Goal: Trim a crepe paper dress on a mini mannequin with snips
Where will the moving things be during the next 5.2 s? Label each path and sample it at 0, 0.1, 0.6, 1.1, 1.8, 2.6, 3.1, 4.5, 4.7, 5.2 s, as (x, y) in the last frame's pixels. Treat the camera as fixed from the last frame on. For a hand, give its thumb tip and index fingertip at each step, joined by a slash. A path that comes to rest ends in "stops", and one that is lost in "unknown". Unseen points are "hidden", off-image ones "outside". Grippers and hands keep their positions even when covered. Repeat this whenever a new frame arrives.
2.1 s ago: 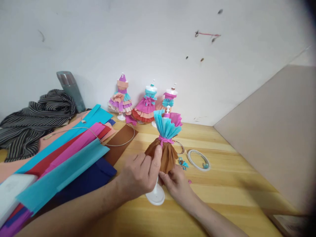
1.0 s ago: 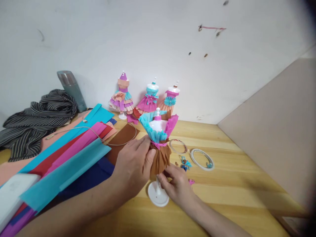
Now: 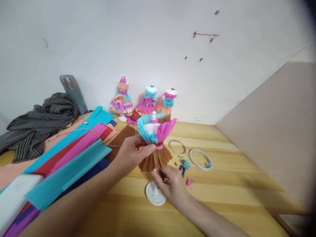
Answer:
mini mannequin in brown, pink and turquoise paper dress: (156, 151) (155, 150) (154, 155) (134, 132) (143, 158) (139, 155) (147, 161) (151, 164) stops
blue-handled thread snips: (182, 170) (182, 170) (182, 170) (182, 170) (179, 178) hidden (213, 141) (203, 142) (201, 141) (199, 140)
left hand: (156, 145)/(158, 145) (157, 146)/(158, 147) (159, 159)/(157, 156) (138, 127)/(142, 128) (148, 152)/(153, 158) (136, 147)/(147, 156) (147, 153)/(157, 162) (152, 157)/(159, 166) (153, 157)/(159, 168) (154, 158)/(160, 170)
right hand: (154, 169)/(159, 181) (153, 168)/(158, 179) (149, 164)/(150, 171) (190, 162)/(183, 162) (181, 176)/(182, 181) (194, 147)/(175, 140) (191, 151)/(179, 144) (187, 152)/(184, 162) stops

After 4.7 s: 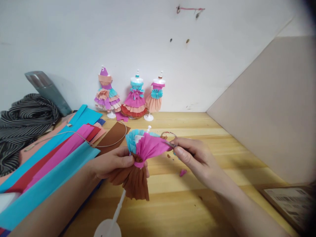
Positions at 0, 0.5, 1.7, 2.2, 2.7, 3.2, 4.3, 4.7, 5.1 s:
mini mannequin in brown, pink and turquoise paper dress: (135, 167) (135, 168) (135, 170) (137, 171) stops
blue-handled thread snips: (174, 146) (174, 146) (180, 149) (179, 150) stops
left hand: (137, 159)/(146, 169) (137, 161)/(146, 171) (136, 162)/(148, 169) (138, 164)/(147, 171) (140, 165)/(146, 172) (140, 166)/(147, 172) (140, 166)/(148, 173) (138, 164)/(148, 171) (137, 165)/(148, 173)
right hand: (172, 146)/(175, 159) (173, 146)/(174, 158) (178, 149)/(179, 162) (175, 151)/(180, 162) (173, 152)/(175, 163) (172, 152)/(176, 163) (176, 155)/(182, 167) (178, 154)/(176, 162) (176, 153)/(177, 162)

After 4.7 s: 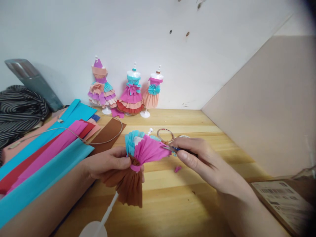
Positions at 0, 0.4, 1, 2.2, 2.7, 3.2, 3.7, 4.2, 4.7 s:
blue-handled thread snips: (174, 149) (174, 149) (173, 150) (175, 149) (175, 151) (174, 151) (174, 152) (175, 150) (191, 141)
right hand: (174, 151)/(172, 159) (172, 150)/(173, 159) (171, 151)/(177, 162) (176, 149)/(182, 164) (174, 152)/(178, 164) (173, 152)/(179, 165) (173, 151)/(180, 166) (175, 151)/(179, 165) (194, 144)/(189, 156)

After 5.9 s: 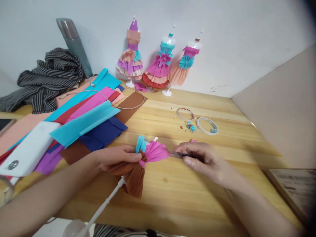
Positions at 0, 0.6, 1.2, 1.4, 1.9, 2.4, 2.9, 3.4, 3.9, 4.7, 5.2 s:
mini mannequin in brown, pink and turquoise paper dress: (136, 165) (141, 176) (141, 179) (141, 179) (141, 179) (142, 180) stops
blue-handled thread snips: (182, 155) (189, 170) (184, 168) (185, 167) (185, 169) (182, 170) (180, 169) (179, 169) (179, 169) (180, 170) (181, 171)
left hand: (145, 156)/(145, 162) (148, 171)/(151, 171) (149, 174)/(152, 174) (149, 174)/(152, 173) (150, 175)/(155, 172) (151, 176)/(152, 175) (151, 175)/(152, 175) (152, 175)/(151, 176) (151, 175)/(151, 177) (152, 176)/(154, 176) (152, 177)/(154, 177)
right hand: (182, 158)/(175, 160) (188, 173)/(187, 176) (181, 171)/(183, 175) (182, 170)/(184, 174) (182, 172)/(183, 174) (179, 174)/(178, 175) (180, 173)/(178, 174) (178, 172)/(173, 175) (178, 173)/(173, 176) (182, 174)/(179, 181) (181, 174)/(181, 183)

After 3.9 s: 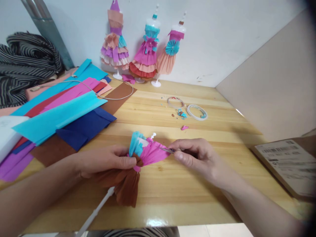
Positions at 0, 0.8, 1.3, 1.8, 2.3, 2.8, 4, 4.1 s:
blue-handled thread snips: (172, 151) (173, 152) (174, 153) (180, 150) (175, 150) (177, 148) (175, 150) (174, 150)
left hand: (142, 161)/(143, 166) (143, 162)/(146, 164) (143, 163)/(146, 166) (142, 162)/(147, 164) (142, 158)/(148, 158) (138, 162)/(147, 164) stops
right hand: (171, 153)/(166, 161) (175, 154)/(173, 165) (175, 154)/(176, 167) (181, 149)/(193, 163) (176, 152)/(169, 156) (180, 151)/(172, 155) (176, 152)/(169, 158) (176, 152)/(168, 159)

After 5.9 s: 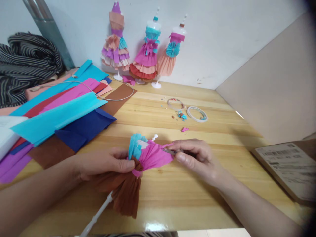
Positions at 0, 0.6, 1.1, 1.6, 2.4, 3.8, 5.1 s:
blue-handled thread snips: (174, 152) (174, 152) (179, 151) (180, 154) (177, 153) (173, 156) (175, 154)
left hand: (140, 165)/(147, 168) (140, 165)/(148, 167) (140, 166)/(145, 168) (145, 166)/(143, 169) (146, 168)/(144, 172) (145, 171)/(142, 178) (146, 167)/(144, 172)
right hand: (175, 154)/(166, 160) (174, 153)/(170, 164) (180, 153)/(173, 159) (180, 157)/(171, 162) (178, 155)/(171, 162) (172, 159)/(173, 167) (173, 157)/(167, 161)

